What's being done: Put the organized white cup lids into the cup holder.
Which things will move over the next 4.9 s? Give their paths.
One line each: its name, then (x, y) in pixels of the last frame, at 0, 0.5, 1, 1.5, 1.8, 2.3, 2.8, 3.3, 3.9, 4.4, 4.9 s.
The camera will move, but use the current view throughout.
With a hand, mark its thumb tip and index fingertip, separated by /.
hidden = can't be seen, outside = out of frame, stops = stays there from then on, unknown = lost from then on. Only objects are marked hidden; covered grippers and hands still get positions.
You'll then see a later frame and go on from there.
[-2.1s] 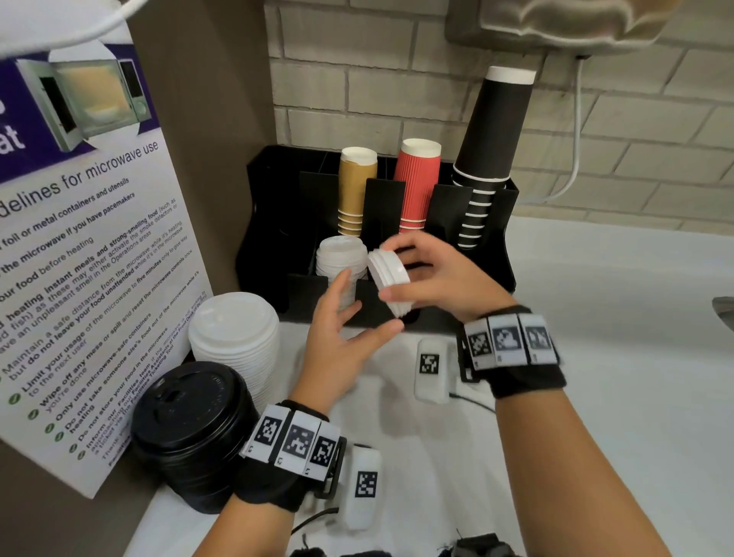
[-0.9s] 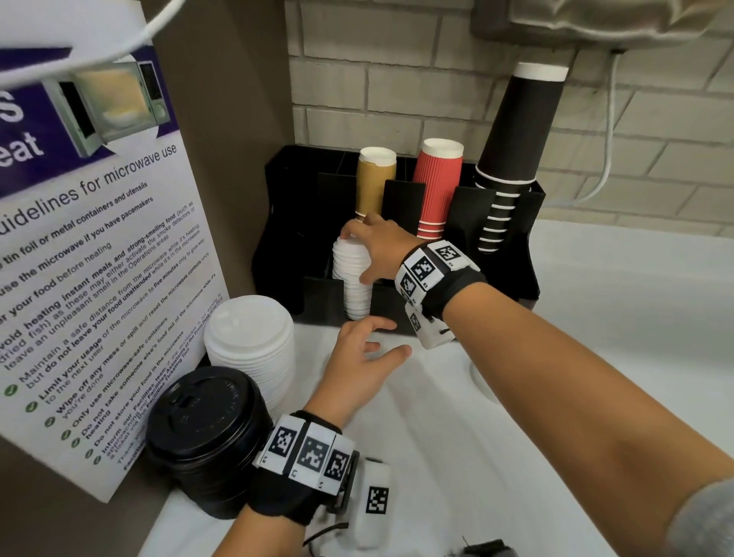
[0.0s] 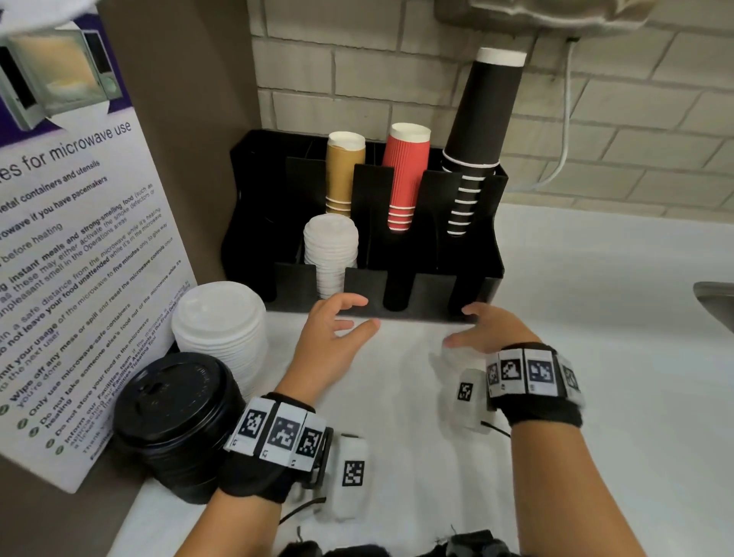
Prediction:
bunch of small white lids: (452, 347) (456, 344) (410, 293) (387, 297) (379, 294) (380, 295) (338, 210) (320, 221) (327, 221) stops
small white lid: hidden hidden (407, 354) (407, 354) (407, 354) (407, 354) (407, 354) (407, 354) (407, 354) (405, 357) (353, 207)
left hand: (375, 318)/(369, 297) (379, 315)/(375, 295) (409, 340)/(378, 263) (415, 339)/(376, 255) (416, 334)/(373, 254) (414, 335)/(370, 247) (390, 326)/(367, 293) (386, 327)/(371, 303) (379, 326)/(368, 316) (385, 329)/(374, 318) (393, 332)/(381, 323)
right hand: (447, 345)/(464, 312) (451, 362)/(459, 326) (394, 304)/(395, 265) (381, 309)/(369, 264) (380, 306)/(369, 260) (378, 307)/(373, 270) (334, 234)/(333, 191) (338, 259)/(321, 213) (367, 251)/(373, 246) (418, 381)/(398, 338) (341, 218)/(343, 180)

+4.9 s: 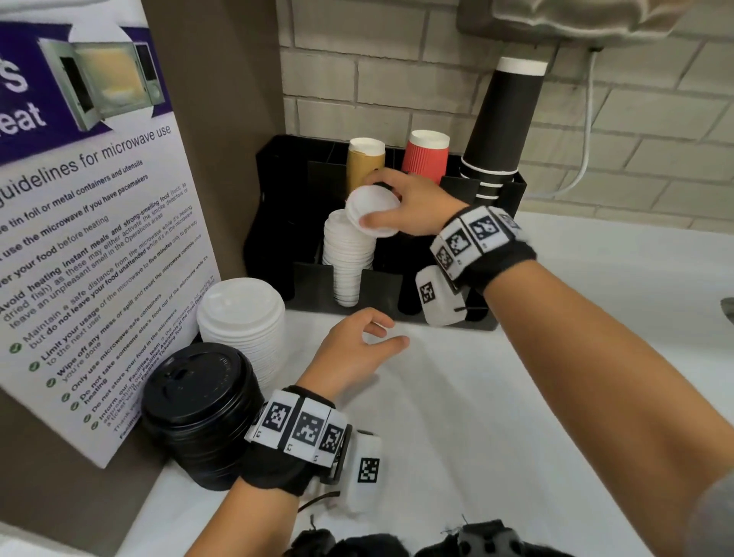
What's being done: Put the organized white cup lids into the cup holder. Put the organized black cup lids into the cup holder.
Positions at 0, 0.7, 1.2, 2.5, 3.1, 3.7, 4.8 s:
small white lid: (373, 210) (345, 220) (343, 220) (348, 216) stops
stack of black lids: (202, 413) (202, 413) (202, 413) (243, 428) (367, 361) (348, 317) (348, 317)
left hand: (407, 334)/(396, 325) (405, 334)/(393, 324) (406, 333)/(394, 322) (250, 444)/(226, 378) (390, 347)/(365, 296) (344, 245)/(344, 235) (384, 284)/(352, 198)
right hand: (360, 221)/(363, 185) (339, 230)/(348, 216) (344, 230)/(357, 221) (258, 468)/(264, 416) (377, 379)/(368, 332) (408, 276)/(402, 259) (371, 242)/(360, 198)

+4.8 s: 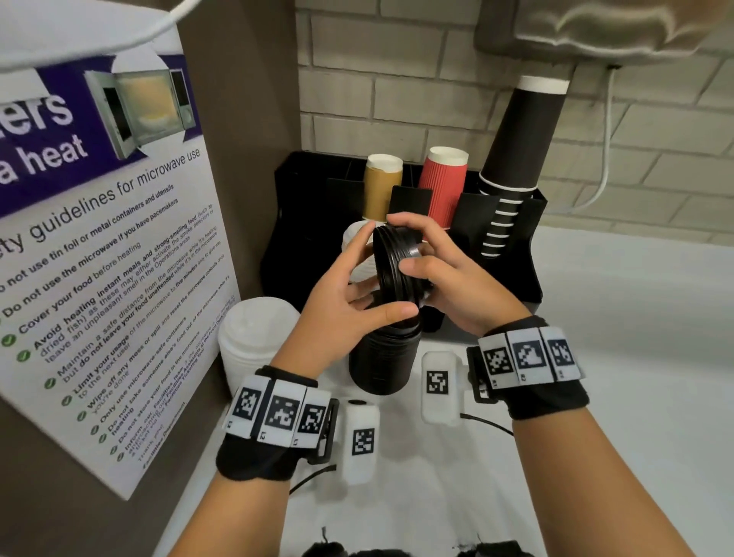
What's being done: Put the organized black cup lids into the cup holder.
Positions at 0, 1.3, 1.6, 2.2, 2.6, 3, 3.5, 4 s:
bunch of black lids: (398, 265) (437, 244) (430, 274) (431, 311) hidden hidden hidden hidden
bunch of black lids: hidden hidden hidden hidden (383, 309) (387, 299) (392, 275) (393, 278)
left hand: (414, 308)/(377, 219) (389, 283)/(366, 228) (378, 275)/(367, 241) (376, 277)/(367, 248) (369, 278)/(361, 252) (365, 276)/(357, 247) (408, 311)/(372, 233) (414, 318)/(378, 236)
right hand: (398, 265)/(386, 219) (426, 252)/(437, 210) (427, 297)/(430, 252) (424, 274)/(420, 272) (365, 341)/(392, 294) (374, 324)/(399, 286) (396, 267)/(372, 230) (391, 298)/(390, 241)

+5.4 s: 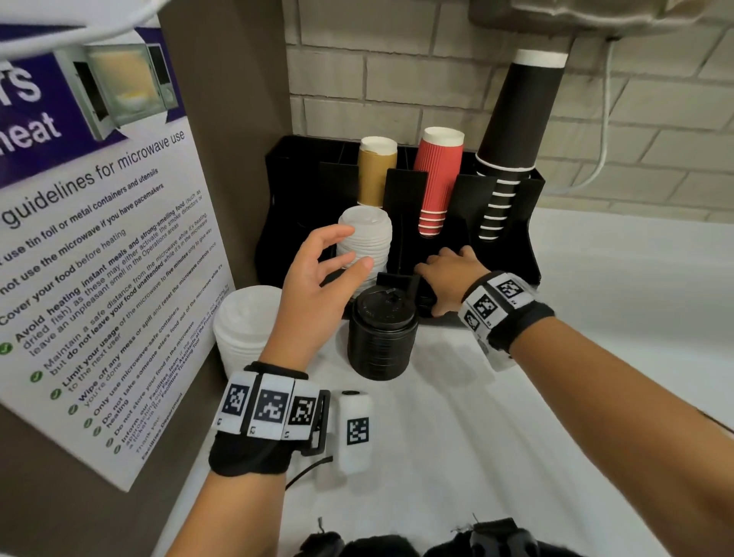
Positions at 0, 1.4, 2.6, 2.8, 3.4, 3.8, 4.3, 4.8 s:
bunch of black lids: hidden (392, 269) (387, 273) (438, 231) (422, 274) (426, 287) stops
bunch of black lids: hidden hidden hidden hidden hidden hidden (374, 318) (397, 278)
left hand: (366, 259)/(354, 227) (409, 306)/(372, 225) (410, 312)/(374, 226) (379, 272)/(357, 230) (363, 272)/(355, 246) (365, 271)/(358, 245) (363, 271)/(358, 246) (373, 271)/(360, 234)
right hand: (432, 306)/(416, 267) (387, 276)/(386, 229) (388, 289)/(395, 236) (424, 238)/(457, 210) (428, 304)/(411, 261) (428, 299)/(419, 265) (358, 350)/(384, 308) (387, 303)/(413, 272)

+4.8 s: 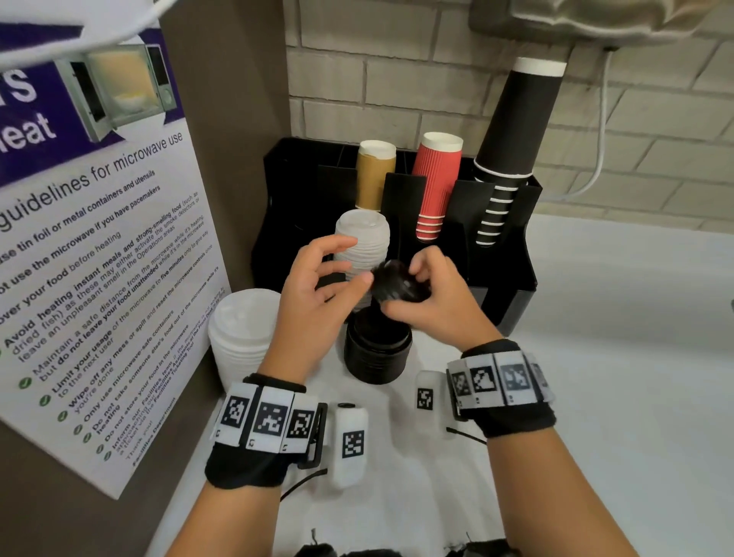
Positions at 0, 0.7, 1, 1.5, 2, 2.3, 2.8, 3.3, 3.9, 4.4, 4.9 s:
bunch of black lids: (395, 284) (398, 277) (399, 278) (438, 232) (421, 281) (422, 285) (422, 270) (422, 270) hidden hidden hidden
bunch of black lids: hidden hidden hidden hidden hidden hidden (372, 322) (364, 329) (393, 279) (394, 282) (435, 241)
left hand: (370, 276)/(358, 239) (412, 318)/(381, 234) (416, 320)/(384, 232) (362, 268)/(347, 230) (363, 268)/(354, 238) (365, 271)/(356, 242) (356, 270)/(349, 241) (358, 270)/(351, 242) (407, 322)/(380, 237) (412, 327)/(386, 241) (364, 271)/(355, 240)
right hand: (383, 307)/(410, 277) (401, 296)/(396, 237) (398, 298)/(396, 242) (424, 256)/(447, 221) (424, 302)/(412, 270) (425, 303)/(419, 272) (358, 337)/(376, 313) (355, 362)/(370, 319) (398, 282)/(392, 242) (390, 305)/(393, 251) (429, 269)/(432, 224)

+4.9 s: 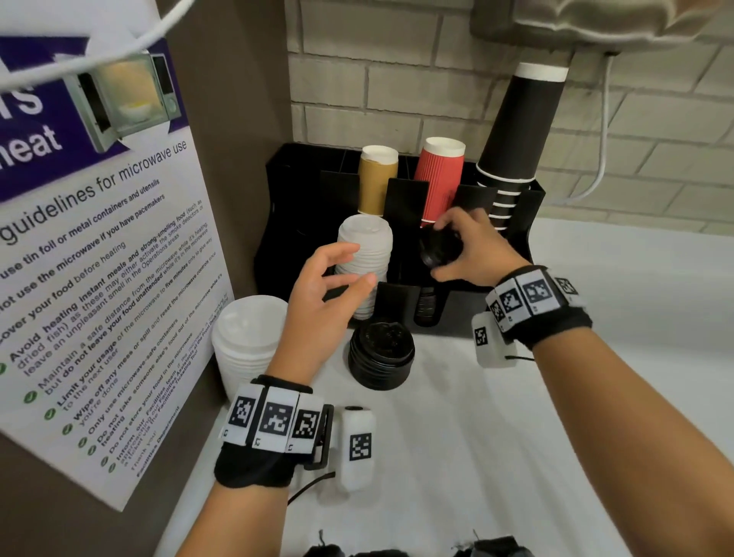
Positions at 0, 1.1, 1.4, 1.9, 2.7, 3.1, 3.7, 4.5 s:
bunch of black lids: (439, 247) (424, 277) (423, 276) (430, 269) (432, 267) hidden hidden hidden
bunch of black lids: hidden hidden hidden hidden (387, 310) (399, 296) (398, 296) (435, 253)
left hand: (368, 278)/(359, 247) (371, 283)/(364, 254) (370, 283)/(363, 254) (368, 281)/(361, 252) (367, 281)/(360, 252) (418, 339)/(389, 252) (421, 343)/(392, 255) (360, 275)/(349, 243)
right hand: (433, 275)/(435, 229) (424, 301)/(405, 259) (427, 303)/(411, 253) (429, 284)/(426, 255) (374, 336)/(397, 303) (398, 305)/(394, 257) (395, 320)/(400, 264) (423, 268)/(418, 238)

